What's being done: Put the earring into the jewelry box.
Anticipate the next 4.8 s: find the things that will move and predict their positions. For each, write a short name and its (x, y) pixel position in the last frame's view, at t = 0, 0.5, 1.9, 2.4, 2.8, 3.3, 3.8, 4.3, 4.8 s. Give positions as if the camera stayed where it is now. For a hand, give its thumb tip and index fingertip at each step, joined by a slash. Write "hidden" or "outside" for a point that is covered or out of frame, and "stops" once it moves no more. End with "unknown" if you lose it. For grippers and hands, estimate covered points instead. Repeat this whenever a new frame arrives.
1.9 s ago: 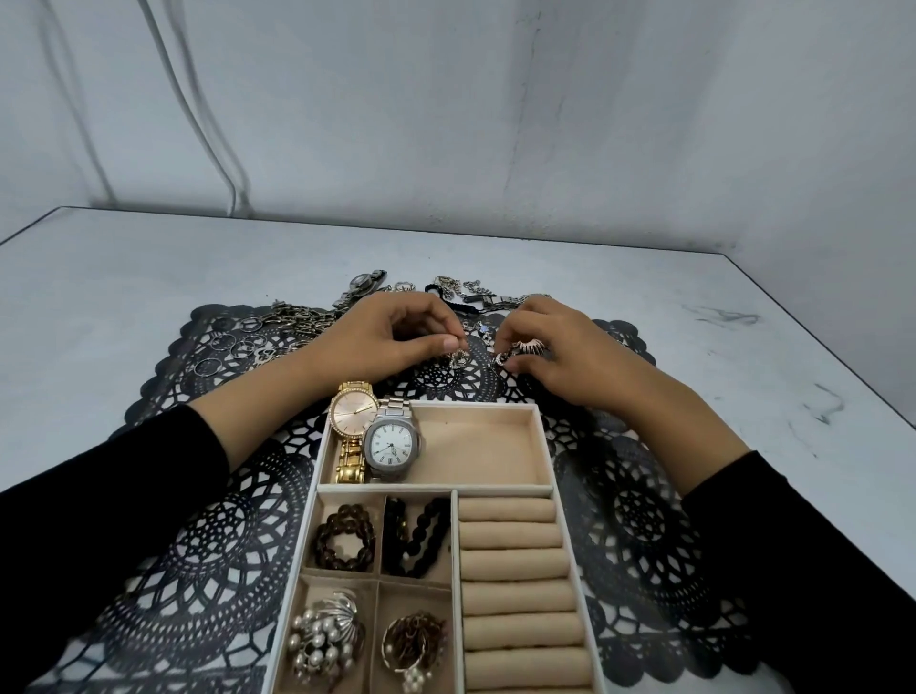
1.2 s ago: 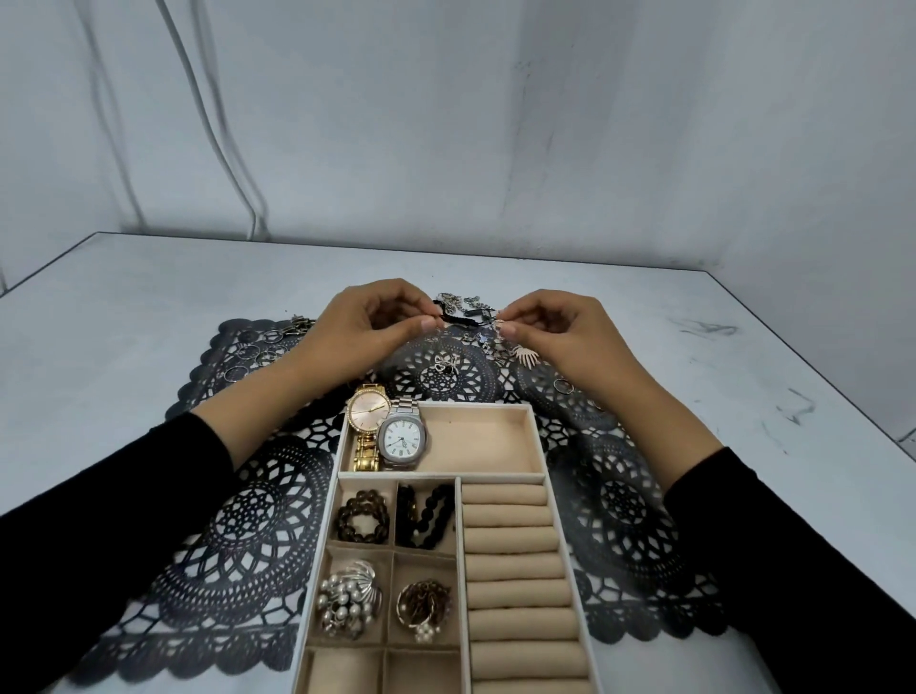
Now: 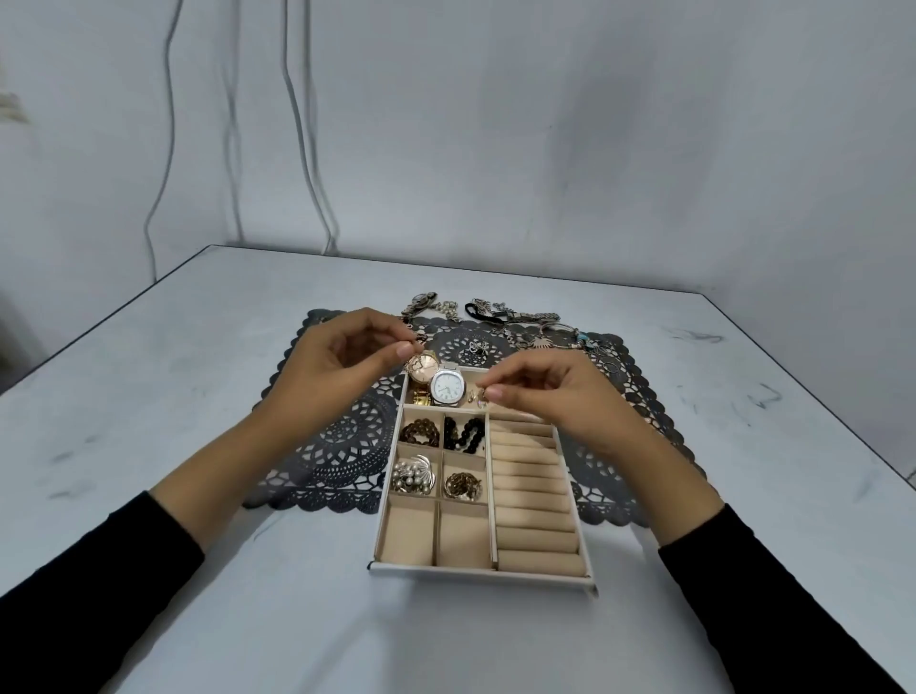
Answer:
small silver earring: (477, 395) (461, 469) (462, 482) stops
small silver earring: (419, 348) (411, 361) (416, 373) (429, 402) (429, 432) (423, 470) (422, 471) hidden hidden
left hand: (412, 351)/(414, 340) (405, 358)/(406, 346) (411, 367)/(415, 354) (424, 398)/(429, 383) (423, 428)/(430, 413) (419, 461)/(432, 446) (420, 460)/(436, 442) (381, 393)/(390, 365) (386, 373)/(381, 333)
right hand: (492, 399)/(482, 384) (465, 460)/(456, 453) (571, 389)/(562, 372) (570, 428)/(566, 400) (571, 428)/(566, 403) (570, 428)/(565, 404) (570, 428)/(565, 403) (570, 417)/(567, 398) (552, 376)/(547, 352)

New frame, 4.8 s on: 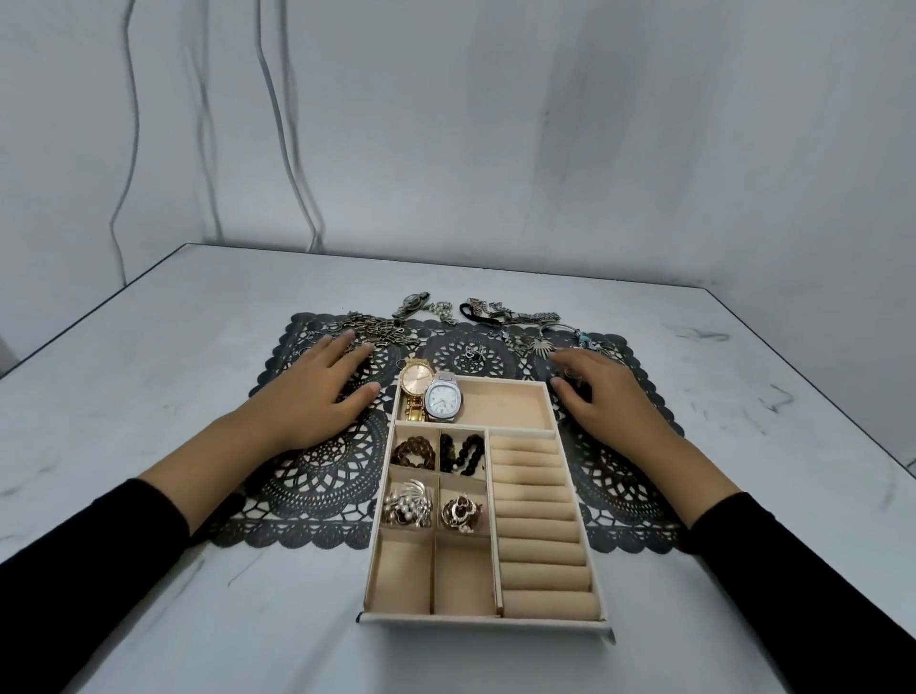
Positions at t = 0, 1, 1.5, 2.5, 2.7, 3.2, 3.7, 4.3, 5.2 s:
black stone earring with heart charm: (474, 356) (474, 356) (474, 356) (477, 352) (480, 348) (502, 318) (499, 313) (505, 362) (463, 546)
silver open-heart earring: hidden hidden hidden (449, 328) (448, 328) (445, 306) (422, 308) (414, 360) (413, 380)
left hand: (377, 383)/(371, 339) (439, 332)/(454, 308) (441, 326)/(459, 319) (451, 330)/(455, 327) (445, 325)/(449, 325) (440, 294)/(441, 292) (414, 296)/(415, 288) (404, 349)/(404, 335) (400, 367)/(401, 352)
right hand: (555, 382)/(549, 356) (489, 349)/(477, 337) (485, 351)/(473, 342) (490, 347)/(485, 342) (494, 335)/(488, 329) (510, 307)/(507, 303) (509, 297)/(505, 289) (522, 358)/(516, 343) (480, 531)/(463, 512)

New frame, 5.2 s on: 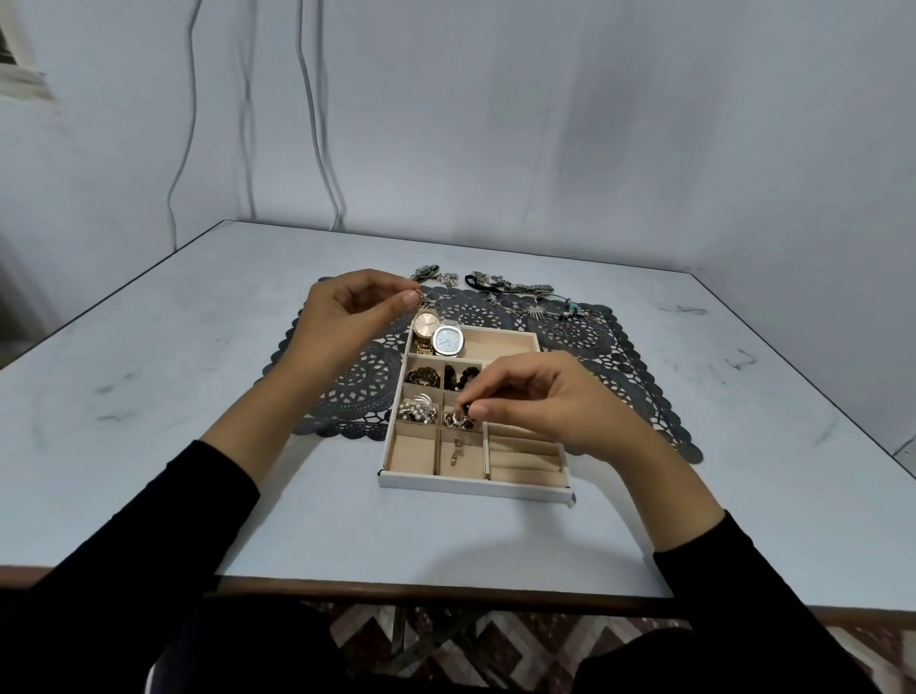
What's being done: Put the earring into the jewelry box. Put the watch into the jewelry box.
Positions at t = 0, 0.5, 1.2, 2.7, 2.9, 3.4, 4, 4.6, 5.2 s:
black stone earring with heart charm: (461, 431) (459, 449) (457, 458) stops
silver open-heart earring: (425, 308) (423, 310) (427, 317) (432, 333) (431, 347) (431, 437) (423, 459) stops
left hand: (415, 296)/(416, 285) (414, 299)/(416, 287) (420, 305)/(422, 292) (426, 320)/(430, 307) (426, 336)/(430, 322) (420, 430)/(431, 421) (419, 449)/(434, 445) (427, 427)/(428, 409) (402, 319)/(406, 293)
right hand: (474, 412)/(461, 398) (472, 437)/(461, 424) (460, 458)/(447, 442) (565, 384)/(559, 370) (566, 384)/(560, 370) (567, 385)/(560, 371) (566, 385)/(559, 371) (565, 385)/(558, 371) (550, 330)/(549, 314)

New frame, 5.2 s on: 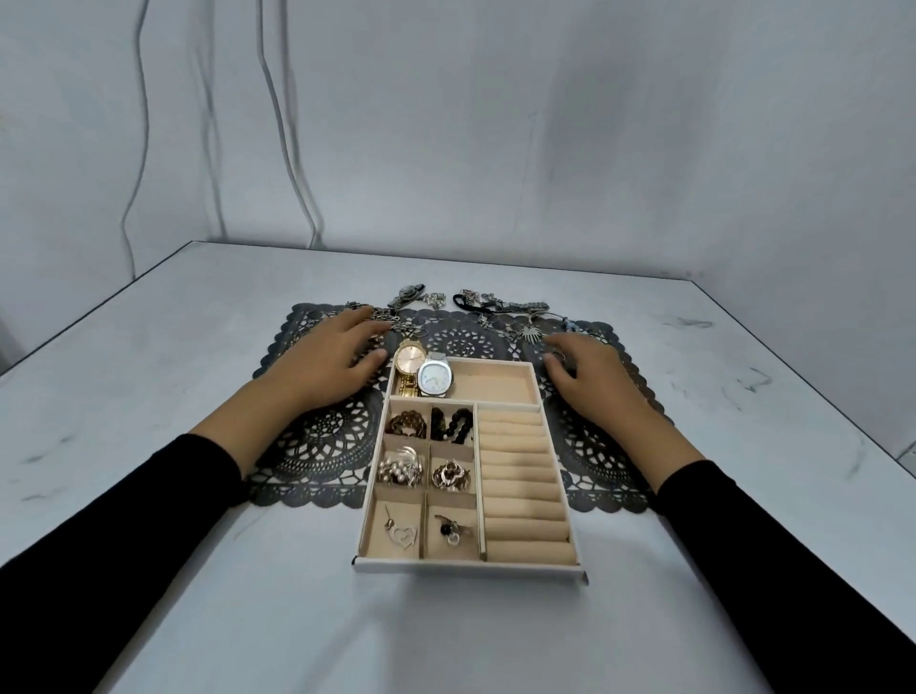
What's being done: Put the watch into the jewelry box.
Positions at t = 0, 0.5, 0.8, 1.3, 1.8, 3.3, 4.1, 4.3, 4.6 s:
silver rectangular-face watch: (522, 308) (522, 308) (522, 308) (517, 306) (508, 306) (514, 273) (486, 329) (476, 347) (470, 358)
slim silver round-face watch: (408, 295) (408, 295) (408, 295) (419, 294) (426, 300) (397, 272) (370, 309) (370, 320) (370, 320)
left hand: (384, 351)/(388, 320) (405, 315)/(403, 283) (409, 297)/(414, 279) (417, 295)/(422, 283) (419, 303)/(426, 291) (400, 258)/(402, 249) (369, 295)/(374, 281) (369, 306)/(374, 291) (369, 308)/(372, 293)
right hand: (547, 357)/(545, 338) (520, 307)/(520, 298) (532, 305)/(525, 299) (533, 307)/(524, 298) (531, 309)/(523, 306) (524, 263)/(518, 253) (490, 314)/(495, 303) (477, 333)/(479, 321) (471, 348)/(473, 333)

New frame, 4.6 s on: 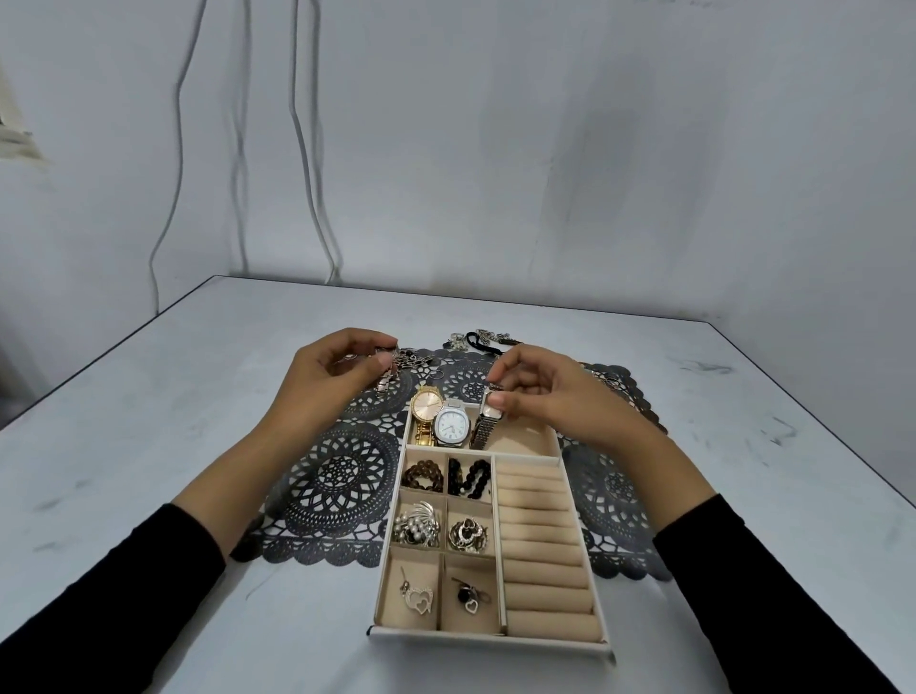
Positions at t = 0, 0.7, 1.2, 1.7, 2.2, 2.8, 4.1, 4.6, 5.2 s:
silver rectangular-face watch: (490, 411) (481, 416) (478, 422) (477, 426) stops
slim silver round-face watch: (388, 366) (392, 376) (392, 378) (392, 380) (393, 380) (393, 378) (508, 409) (512, 420) (513, 426)
left hand: (389, 357)/(392, 342) (394, 363)/(398, 351) (393, 366)/(399, 352) (394, 369)/(400, 356) (393, 369)/(399, 356) (392, 365)/(398, 352) (514, 396)/(520, 370) (520, 417)/(532, 388) (510, 419)/(527, 399)
right hand: (490, 400)/(492, 383) (476, 408)/(478, 391) (473, 414)/(472, 396) (473, 408)/(471, 390) (480, 410)/(472, 402) (491, 401)/(485, 390) (599, 457)/(592, 433) stops

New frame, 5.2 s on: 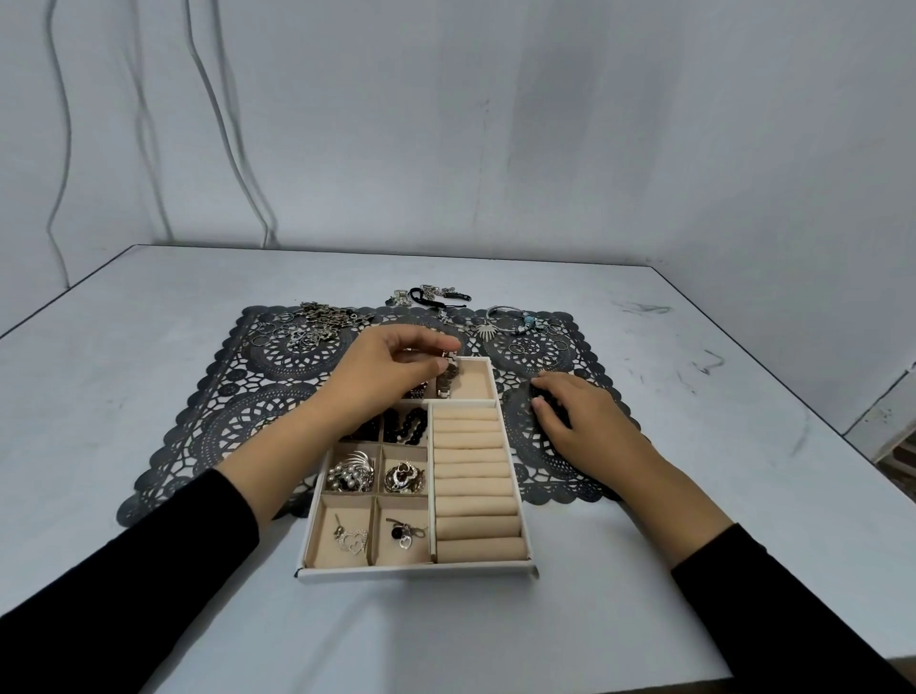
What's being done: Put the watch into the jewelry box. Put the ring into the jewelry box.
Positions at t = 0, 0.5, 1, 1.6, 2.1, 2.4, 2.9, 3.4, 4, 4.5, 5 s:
thin ring: hidden hidden hidden hidden hidden hidden hidden (520, 351) (519, 349) (521, 346) (492, 329)
thin ring: hidden hidden hidden hidden hidden hidden hidden (545, 360) (546, 359) (551, 354) (528, 339)
left hand: (444, 365)/(458, 343) (442, 373)/(458, 353) (435, 373)/(452, 354) (439, 369)/(449, 347) (437, 345)/(454, 339) (494, 331)/(504, 317) (518, 353)/(528, 340) (515, 355)/(524, 342) (513, 356)/(521, 343) (517, 351)/(517, 343) (489, 332)/(485, 323)
right hand: (536, 397)/(531, 376) (535, 397)/(530, 376) (535, 397)/(530, 375) (535, 397)/(530, 376) (551, 384)/(546, 366) (565, 371)/(562, 350) (548, 354)/(545, 345) (544, 360)/(542, 355) (547, 359)/(550, 352) (550, 357)/(556, 351) (534, 345)/(536, 336)

